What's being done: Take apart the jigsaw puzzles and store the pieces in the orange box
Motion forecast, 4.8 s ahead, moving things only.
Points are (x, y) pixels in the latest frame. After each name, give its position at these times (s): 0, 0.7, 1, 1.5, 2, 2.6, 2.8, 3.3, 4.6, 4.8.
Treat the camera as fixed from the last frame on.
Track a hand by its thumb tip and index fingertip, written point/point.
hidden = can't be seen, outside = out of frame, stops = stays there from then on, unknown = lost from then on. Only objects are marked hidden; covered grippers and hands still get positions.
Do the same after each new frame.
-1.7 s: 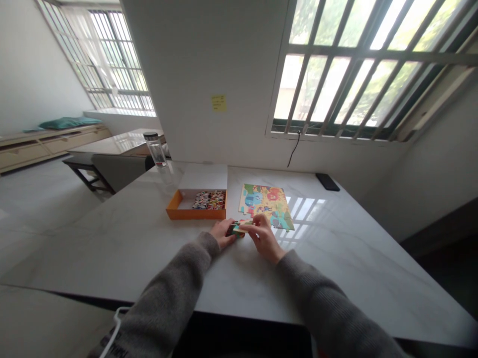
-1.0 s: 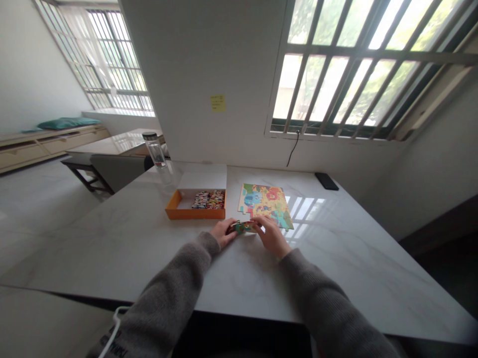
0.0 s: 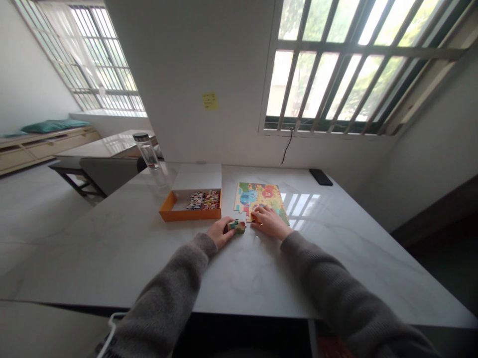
orange and red jigsaw piece: (255, 215) (255, 214) (247, 232) (241, 228) (241, 230) hidden hidden hidden hidden hidden
gray, teal and yellow jigsaw piece: hidden hidden hidden hidden hidden hidden (268, 216) (268, 214) (249, 251) (249, 251)
right hand: (251, 225)/(251, 217) (261, 215)/(255, 214) (253, 224)/(246, 229) (248, 233)/(236, 231) (249, 226)/(246, 222) (243, 231)/(235, 223) (263, 222)/(259, 212) (266, 217)/(264, 215) (250, 226)/(247, 223) (251, 236)/(251, 230)

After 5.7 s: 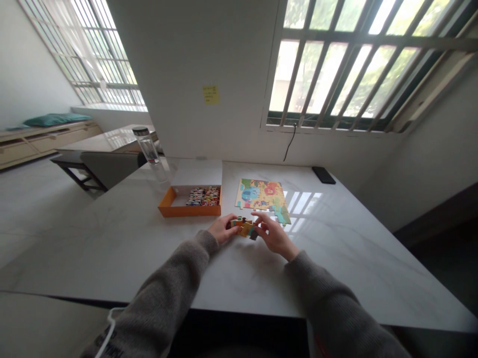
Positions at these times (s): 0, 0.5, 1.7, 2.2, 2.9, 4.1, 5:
green jigsaw edge piece: (284, 218) (284, 218) (286, 215) (286, 217) (247, 230) hidden hidden
multicolored jigsaw edge piece: hidden hidden (243, 211) (243, 211) (243, 211) (241, 206) (241, 223)
right hand: (256, 228)/(252, 216) (253, 227)/(249, 217) (283, 219)/(288, 213) (285, 220)/(287, 213) (249, 228)/(249, 224) (242, 209)/(241, 208) (254, 228)/(238, 227)

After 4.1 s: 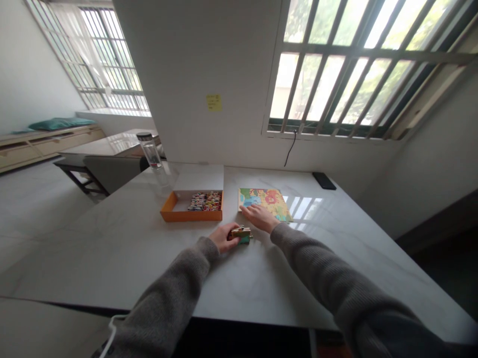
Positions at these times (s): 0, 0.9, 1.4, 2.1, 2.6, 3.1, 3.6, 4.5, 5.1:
multicolored jigsaw edge piece: (243, 211) (243, 228) hidden hidden hidden hidden hidden hidden hidden
red and yellow jigsaw piece: hidden hidden (257, 217) (255, 215) (257, 212) (256, 213) (255, 214) (247, 233) hidden
right hand: (244, 214)/(243, 213) (256, 234)/(241, 232) (260, 225)/(253, 217) (256, 218)/(256, 216) (259, 215)/(256, 213) (261, 212)/(258, 213) (262, 217)/(256, 216) (253, 231)/(249, 231) (247, 236)/(237, 230)

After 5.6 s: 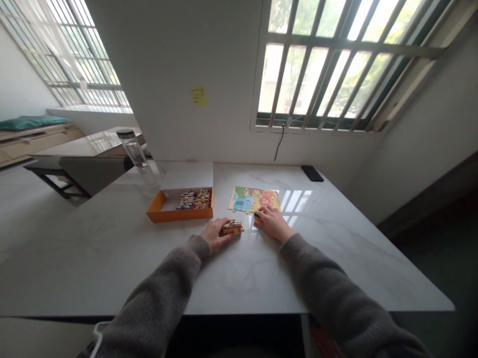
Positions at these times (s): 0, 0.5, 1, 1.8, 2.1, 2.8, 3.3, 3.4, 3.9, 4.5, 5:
yellow patterned jigsaw piece: (258, 216) (263, 209) (239, 229) (237, 248) (240, 229) hidden hidden hidden hidden hidden hidden
light green jigsaw edge piece: (274, 223) (274, 223) (274, 223) (274, 223) (274, 223) (274, 220) (272, 219) (271, 218) (272, 216) (240, 235) (239, 233)
left hand: (233, 235)/(233, 225) (236, 232)/(235, 223) (237, 238)/(239, 222) (236, 232)/(234, 221) (233, 228)/(235, 223) (238, 236)/(238, 226) (239, 236)/(238, 227) (239, 235)/(238, 227) (239, 235)/(237, 227) (236, 245)/(238, 225) (237, 239)/(238, 225)
right hand: (255, 223)/(255, 215) (264, 211)/(260, 210) (248, 224)/(241, 232) (240, 258)/(248, 246) (244, 236)/(245, 234) (272, 226)/(274, 220) (268, 224)/(272, 220) (268, 223)/(272, 220) (275, 215)/(273, 218) (244, 231)/(236, 242) (247, 234)/(241, 213)

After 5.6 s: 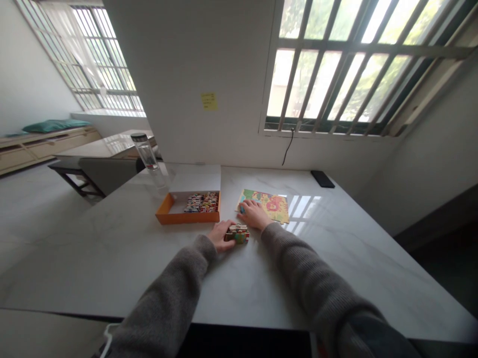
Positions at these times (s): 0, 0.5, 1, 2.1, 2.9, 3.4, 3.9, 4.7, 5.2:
blue and cream jigsaw edge piece: (242, 209) (243, 205) (246, 214) (240, 237) hidden hidden hidden hidden hidden
blue and yellow jigsaw piece: hidden hidden hidden (256, 213) (257, 214) (262, 214) (253, 227) (245, 237) hidden
left hand: (234, 242)/(236, 228) (237, 241)/(237, 229) (239, 239)/(237, 228) (238, 244)/(241, 230) (240, 242)/(241, 228) stops
right hand: (240, 213)/(240, 205) (243, 209)/(238, 202) (255, 218)/(247, 219) (258, 221)/(256, 212) (264, 217)/(260, 217) (263, 217)/(263, 218) (252, 224)/(244, 215) (255, 224)/(250, 218) (268, 235)/(264, 228)

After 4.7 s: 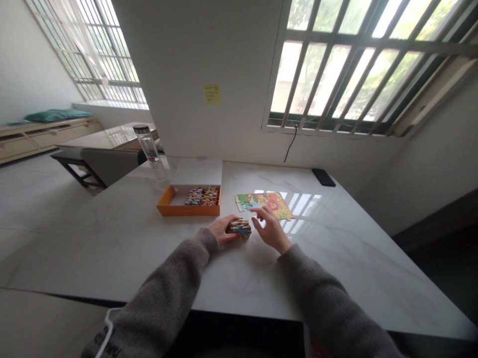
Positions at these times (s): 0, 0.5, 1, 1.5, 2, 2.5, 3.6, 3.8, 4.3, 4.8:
yellow jigsaw piece: hidden (267, 221) (263, 216) (264, 217) (257, 219) (253, 232) (248, 236) (248, 236) (249, 236) hidden
yellow-green jigsaw edge piece: hidden hidden hidden hidden hidden (284, 224) (280, 222) (278, 220) (283, 207) hidden
right hand: (255, 219)/(250, 212) (267, 230)/(264, 223) (267, 222)/(260, 212) (265, 219)/(265, 221) (261, 216)/(256, 220) (259, 229)/(253, 232) (283, 230)/(277, 224) (282, 225)/(276, 216) (279, 207)/(280, 200) (247, 229)/(246, 213)

